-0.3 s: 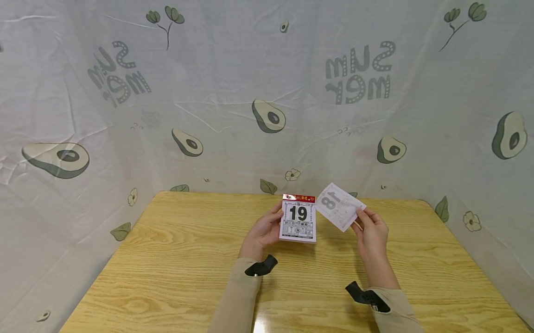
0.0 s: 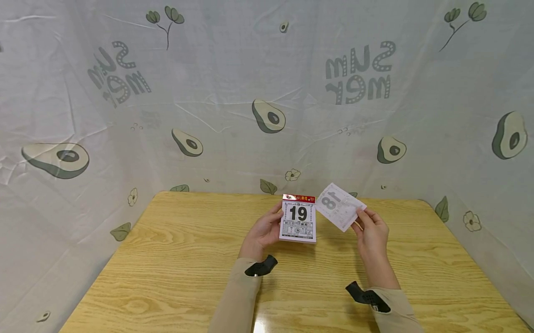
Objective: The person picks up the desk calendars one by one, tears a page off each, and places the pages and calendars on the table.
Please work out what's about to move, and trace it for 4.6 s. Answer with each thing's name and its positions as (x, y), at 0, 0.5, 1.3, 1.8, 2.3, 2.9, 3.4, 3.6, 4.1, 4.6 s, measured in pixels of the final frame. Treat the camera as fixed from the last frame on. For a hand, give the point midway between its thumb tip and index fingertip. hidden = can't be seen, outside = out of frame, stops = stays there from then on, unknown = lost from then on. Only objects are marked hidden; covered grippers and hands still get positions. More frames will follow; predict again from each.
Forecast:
tear-off desk calendar with red top: (298, 219) (298, 219) (293, 216) (292, 216) (289, 215) (284, 214) (282, 214) stops
white calendar page numbered 18: (340, 207) (339, 207) (349, 205) (350, 205) (351, 205) (355, 203) (355, 200) (354, 201) (353, 207) (350, 209)
left hand: (289, 205) (289, 205) (284, 204) (283, 204) (279, 203) (274, 203) (271, 204) stops
right hand: (363, 207) (363, 206) (371, 206) (370, 205) (372, 205) (374, 206) (373, 205) (372, 205) (370, 206) (361, 209)

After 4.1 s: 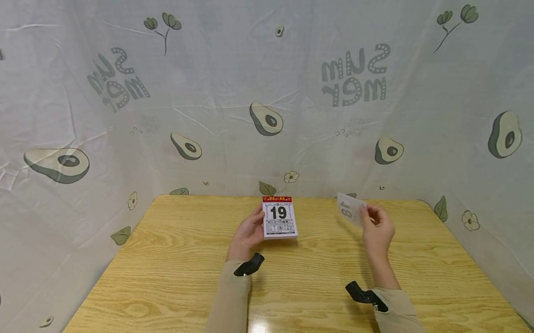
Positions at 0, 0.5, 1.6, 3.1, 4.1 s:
white calendar page numbered 18: (351, 208) (348, 210) (330, 229) (328, 228) hidden
right hand: (368, 207) (359, 210) (338, 225) (325, 240) unknown

